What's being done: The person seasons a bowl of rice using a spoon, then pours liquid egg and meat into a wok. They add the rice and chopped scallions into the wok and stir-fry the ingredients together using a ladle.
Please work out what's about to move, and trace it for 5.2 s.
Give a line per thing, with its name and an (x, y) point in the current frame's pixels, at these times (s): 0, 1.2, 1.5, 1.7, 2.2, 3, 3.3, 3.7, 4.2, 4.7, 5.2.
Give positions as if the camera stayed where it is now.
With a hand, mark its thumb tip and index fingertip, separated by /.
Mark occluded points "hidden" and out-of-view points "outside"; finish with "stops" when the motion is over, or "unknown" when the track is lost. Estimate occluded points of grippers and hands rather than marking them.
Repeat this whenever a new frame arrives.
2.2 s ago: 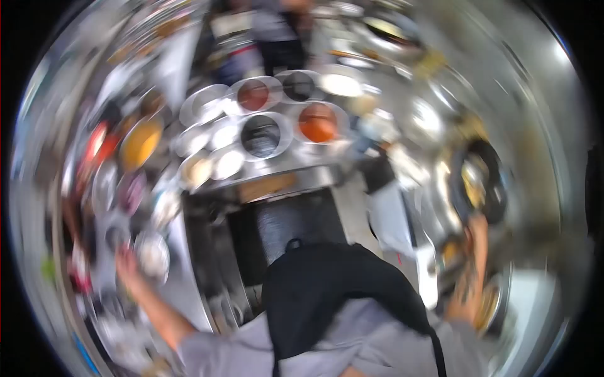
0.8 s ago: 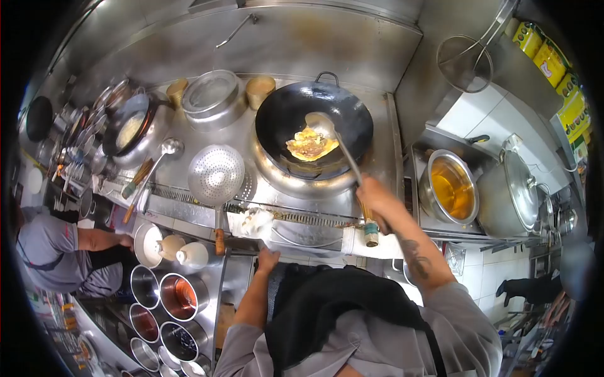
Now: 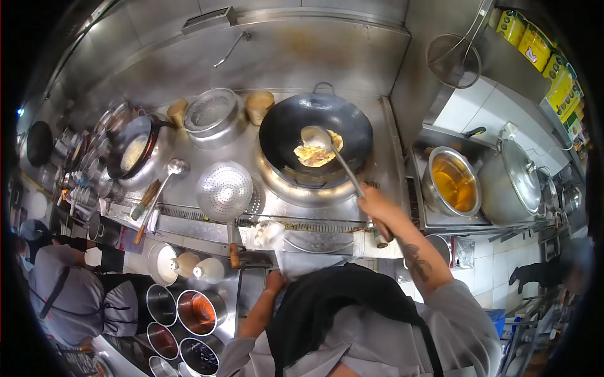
long steel ladle: (342, 162) (353, 158) (342, 164) (360, 153) (361, 152) (328, 163) (349, 155) (353, 175) (359, 159) (344, 152) (341, 146)
black wok: (315, 139) (315, 139) (315, 139) (315, 139) (315, 139) (316, 139) (316, 147) (318, 152) (319, 161) (313, 137) (314, 139)
left hand: (286, 276)/(282, 274) (352, 277)/(348, 267) (359, 275)/(360, 262) (359, 275)/(358, 263) (360, 268)/(359, 260) (325, 188)/(320, 186) (336, 191)/(330, 196) (343, 194)/(336, 200) (338, 218)/(331, 221) (335, 183)/(330, 186) (333, 215)/(329, 205)
right hand: (363, 199)/(363, 192) (371, 185)/(370, 185) (367, 192)/(364, 191) (376, 183)/(376, 180) (377, 180)/(377, 177) (351, 191)/(352, 185) (381, 188)/(379, 178) (406, 201)/(397, 186) (407, 191)/(398, 172) (370, 185)/(368, 174) (369, 173)/(367, 162)

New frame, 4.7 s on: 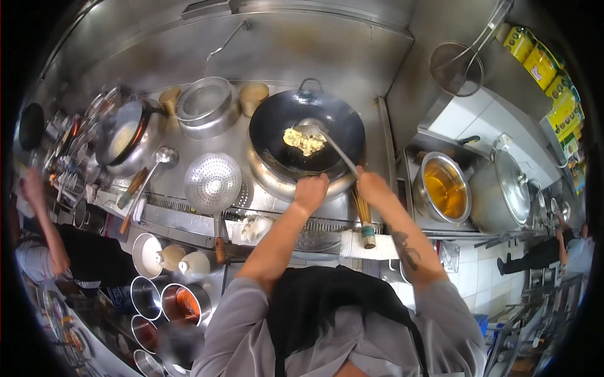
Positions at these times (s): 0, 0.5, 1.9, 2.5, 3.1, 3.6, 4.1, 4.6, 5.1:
long steel ladle: (338, 151) (336, 144) (324, 174) (333, 162) (347, 163) (360, 148) (358, 152) (341, 141) (337, 153)
steel rice bowl: hidden hidden outside outside (244, 183) (296, 122) (306, 108) (273, 103) (261, 126)
left hand: (327, 181)/(322, 184) (324, 215)/(320, 204) outside outside (230, 214)/(230, 207) (281, 130)/(280, 132) (292, 119)/(295, 115) (264, 120)/(262, 119) (251, 141)/(253, 145)
right hand: (362, 186)/(361, 174) (362, 174)/(360, 163) (333, 195)/(332, 191) (359, 191)/(358, 182) (376, 202)/(375, 187) (368, 197)/(369, 185) (357, 197)/(356, 192) (356, 195)/(361, 177) (362, 194)/(362, 179)

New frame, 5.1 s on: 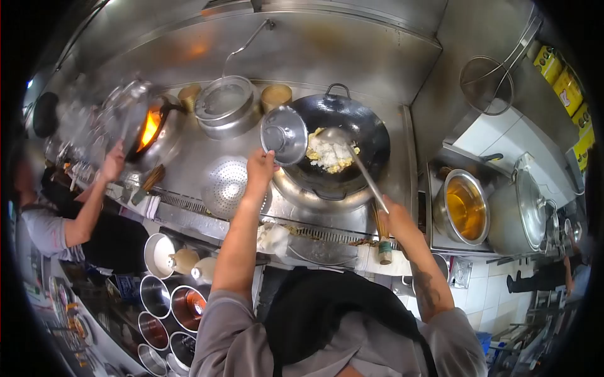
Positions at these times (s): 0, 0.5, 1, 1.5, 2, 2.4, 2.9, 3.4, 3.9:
long steel ladle: (361, 168) (383, 169) (359, 165) (356, 166) (371, 181) (366, 187) (337, 211) (350, 198) (372, 178)
steel rice bowl: (284, 136) (310, 139) (271, 139) (242, 210) (219, 309) outside outside outside outside
left hand: (273, 150)/(275, 154) (305, 151)/(303, 148) (260, 159)/(261, 165) (234, 241)/(238, 241) (228, 337)/(230, 334) outside outside outside (283, 335)/(264, 327)
right hand: (384, 213)/(385, 197) (405, 216)/(397, 211) (383, 210)/(384, 194) (382, 201)/(382, 186) (401, 222)/(399, 207) (385, 206)/(384, 200) (325, 243)/(328, 237) (361, 212)/(364, 206) (393, 215)/(393, 203)

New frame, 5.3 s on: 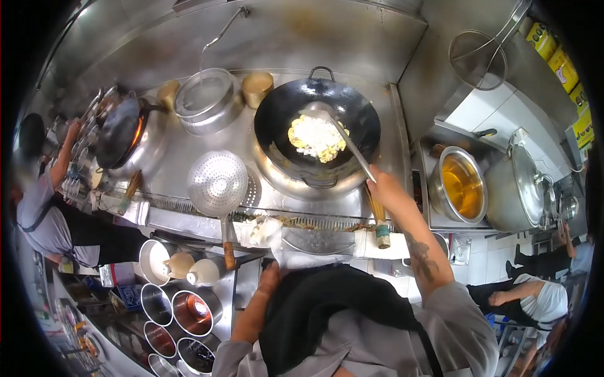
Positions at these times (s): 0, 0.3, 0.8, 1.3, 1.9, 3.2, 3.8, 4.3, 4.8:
long steel ladle: (347, 141) (346, 148) (345, 161) (352, 172) (357, 153) (354, 160) (361, 170) (383, 140) (335, 147)
black wok: (317, 127) (317, 127) (317, 127) (317, 127) (317, 127) (318, 128) (318, 143) (318, 127) (318, 129)
white cloth: (265, 231) (265, 231) (269, 228) (270, 212) (308, 185) (307, 183) (309, 197) (304, 180) (305, 182)
left hand: (281, 270)/(278, 269) (273, 274)/(271, 273) (272, 241)/(257, 220) (274, 213)/(276, 206) (304, 170)/(317, 174) (316, 177)/(318, 177) (318, 198)/(320, 197) (311, 174)/(312, 175) (311, 175)/(312, 174)
right hand: (371, 181)/(372, 165) (373, 191)/(373, 173) (378, 204)/(378, 186) (387, 221)/(386, 204) (379, 198)/(382, 185) (386, 203)/(387, 197) (401, 209)/(400, 198) (405, 181)/(405, 173) (357, 178)/(354, 178)

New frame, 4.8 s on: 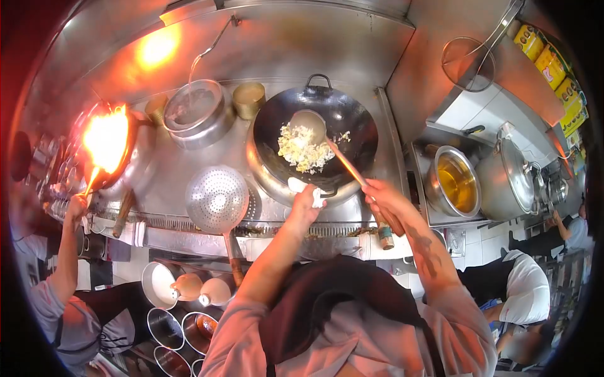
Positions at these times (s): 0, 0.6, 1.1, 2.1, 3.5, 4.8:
long steel ladle: (340, 156) (344, 151) (366, 161) (384, 117) (340, 138) (374, 191)
black wok: (314, 138) (319, 138) (333, 155) (321, 140) (319, 138) (335, 168)
white cloth: (307, 191) (307, 191) (320, 212) (305, 191) (308, 191) (322, 220)
left hand: (315, 185)/(316, 183) (314, 184)/(315, 185) (325, 209)/(328, 208) (313, 185)/(315, 185) (316, 183)/(316, 184) (327, 200)/(331, 204)
right hand: (364, 185)/(360, 185) (367, 185)/(364, 186) (405, 191)/(402, 179) (409, 180)/(397, 169) (357, 166)/(357, 161) (430, 214)/(422, 198)

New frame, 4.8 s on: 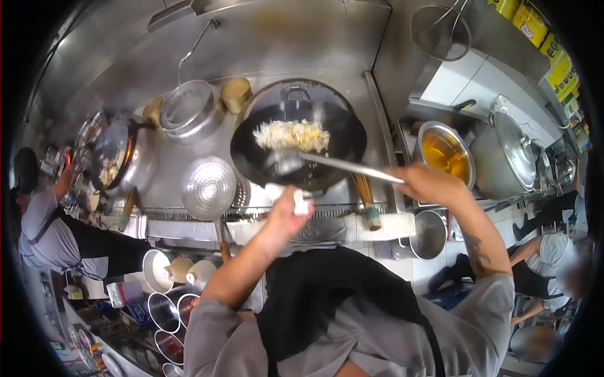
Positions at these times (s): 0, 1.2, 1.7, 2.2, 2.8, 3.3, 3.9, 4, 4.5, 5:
long steel ladle: (335, 164) (328, 138) (335, 150) (334, 169) (335, 71) (318, 114) (318, 116) (317, 120) (302, 136) (327, 158)
black wok: (298, 146) (293, 131) (297, 139) (297, 148) (294, 122) (292, 120) (292, 119) (292, 120) (293, 121) (295, 135)
white cloth: (292, 197) (291, 183) (290, 187) (292, 200) (286, 174) (287, 174) (287, 173) (288, 174) (287, 173) (291, 183)
left hand: (296, 178)/(300, 181) (295, 176)/(298, 176) (298, 184)/(302, 184) (299, 183)/(303, 185) (293, 168)/(295, 168) (294, 168)/(296, 168) (293, 167)/(296, 167) (294, 166)/(296, 167) (294, 166)/(295, 168) (295, 176)/(300, 177)
right hand: (397, 184)/(388, 169) (371, 168)/(368, 159) (380, 177)/(375, 162) (395, 190)/(384, 173) (375, 142)/(361, 131) (337, 146)/(334, 147) (333, 144)/(331, 145) (335, 145)/(333, 146) (332, 165)/(333, 168) (384, 189)/(377, 172)

